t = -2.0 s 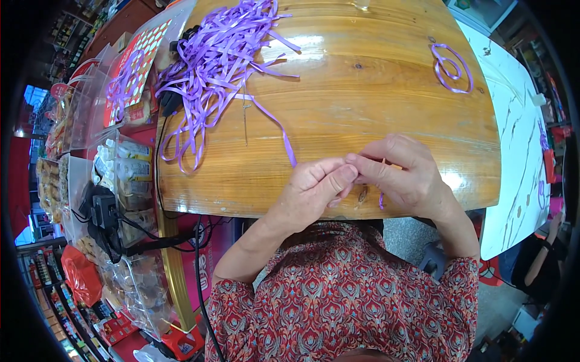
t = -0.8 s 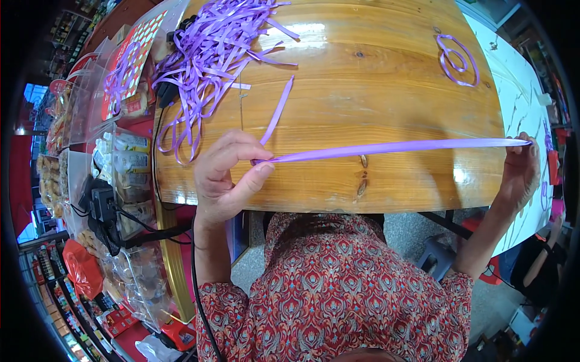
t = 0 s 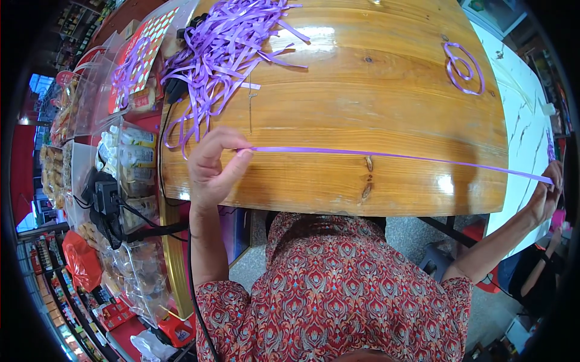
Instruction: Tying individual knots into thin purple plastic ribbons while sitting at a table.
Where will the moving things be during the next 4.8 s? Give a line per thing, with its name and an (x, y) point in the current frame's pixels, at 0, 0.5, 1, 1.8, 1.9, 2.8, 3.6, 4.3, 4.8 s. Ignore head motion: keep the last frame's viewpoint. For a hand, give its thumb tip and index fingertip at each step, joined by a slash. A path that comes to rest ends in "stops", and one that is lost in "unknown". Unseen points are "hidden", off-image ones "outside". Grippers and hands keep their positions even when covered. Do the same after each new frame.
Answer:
purple ribbon: (399, 156) (381, 137) (363, 155) (335, 156) (334, 156) (344, 155) (327, 158) stops
left hand: (248, 156)/(248, 150) (201, 140)/(209, 131) (250, 123)/(275, 129) (319, 176)/(324, 172) (326, 177)/(327, 171) (341, 192)/(338, 170) (315, 176)/(319, 166) (303, 169)/(314, 167) (325, 188)/(321, 174)
right hand: (559, 178)/(560, 184) (555, 164)/(553, 164) (473, 122)/(468, 105) (357, 168)/(354, 146) (354, 171)/(350, 152) (349, 185)/(345, 138) (344, 170)/(341, 153) (343, 179)/(343, 162) (338, 182)/(338, 167)

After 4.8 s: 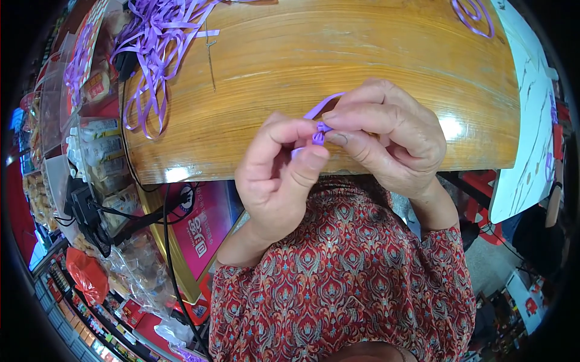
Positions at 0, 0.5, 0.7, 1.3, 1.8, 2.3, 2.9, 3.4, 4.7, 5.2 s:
purple ribbon: (323, 103) (325, 101) (324, 102) (325, 99) (327, 98) (339, 96) (360, 117) (396, 44) (498, 59) (498, 59)
left hand: (319, 150)/(312, 129) (308, 138)/(309, 123) (315, 141)/(312, 127) (326, 142)/(318, 127) (333, 151)/(323, 140) (345, 175)/(338, 165) (331, 125)/(341, 133) (281, 104)/(276, 81) (286, 119)/(287, 109) (340, 95)/(283, 40)
right hand: (338, 138)/(335, 119) (340, 137)/(339, 116) (339, 140)/(339, 122) (338, 143)/(335, 125) (342, 149)/(342, 128) (351, 178)/(353, 153) (362, 141)/(349, 97) (458, 56)/(455, 40) outside outside

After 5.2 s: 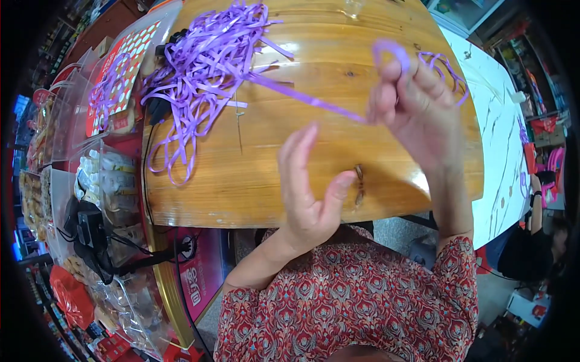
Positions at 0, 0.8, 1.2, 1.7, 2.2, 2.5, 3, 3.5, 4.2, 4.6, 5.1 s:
purple ribbon: (313, 100) (341, 126) (309, 164) (312, 155) (325, 142) (321, 145) (308, 156) (307, 159) (303, 158) (304, 157) (310, 160)
left hand: (346, 166)/(317, 131) (310, 137)/(304, 119) (386, 148)/(388, 142) (374, 156)/(373, 152) (374, 166)/(376, 159) (380, 165)/(382, 154) (378, 160)/(378, 147) (374, 162)/(374, 155) (369, 162)/(368, 158) (364, 160)/(362, 157) (359, 162)/(359, 155)
right hand: (412, 81)/(382, 69) (411, 132)/(401, 124) (402, 148)/(392, 133) (397, 164)/(398, 146) (398, 172)/(397, 160) (406, 190)/(402, 183) (394, 161)/(392, 147) (385, 168)/(384, 151) (387, 164)/(393, 146) (379, 163)/(385, 158) (374, 162)/(374, 161)

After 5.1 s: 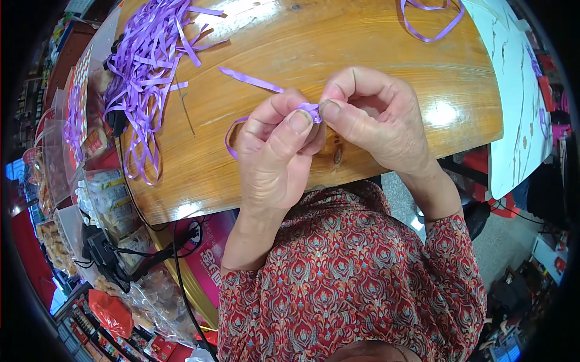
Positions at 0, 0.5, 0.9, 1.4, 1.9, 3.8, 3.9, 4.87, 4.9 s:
purple ribbon: (228, 136) (225, 134) (227, 130) (231, 130) (230, 129) (298, 138) (300, 137) (285, 88) (286, 84)
left hand: (302, 117)/(302, 106) (287, 115)/(291, 101) (297, 117)/(299, 112) (319, 124)/(318, 112) (324, 124)/(319, 107) (292, 116)/(288, 113) (292, 116)/(288, 112) (75, 142)/(80, 129) (78, 140)/(84, 129)
right hand: (325, 111)/(326, 109) (318, 111)/(322, 98) (323, 127)/(323, 111) (332, 122)/(341, 113) (341, 105)/(342, 100) (383, 86)/(380, 66) (381, 83)/(377, 63) (387, 78)/(372, 68) (396, 75)/(382, 65)

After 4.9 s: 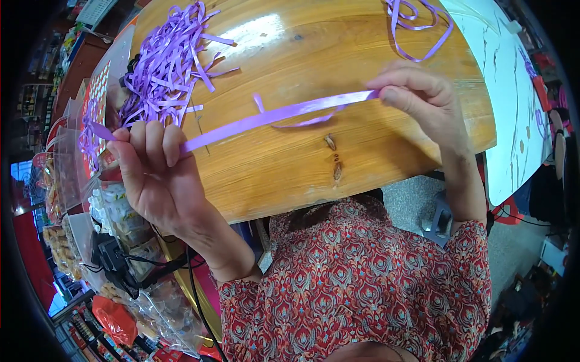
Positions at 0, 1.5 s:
purple ribbon: (290, 111) (291, 88)
left hand: (109, 148)/(116, 140) (271, 110)/(267, 106)
right hand: (383, 97)/(371, 89) (368, 99)/(366, 79)

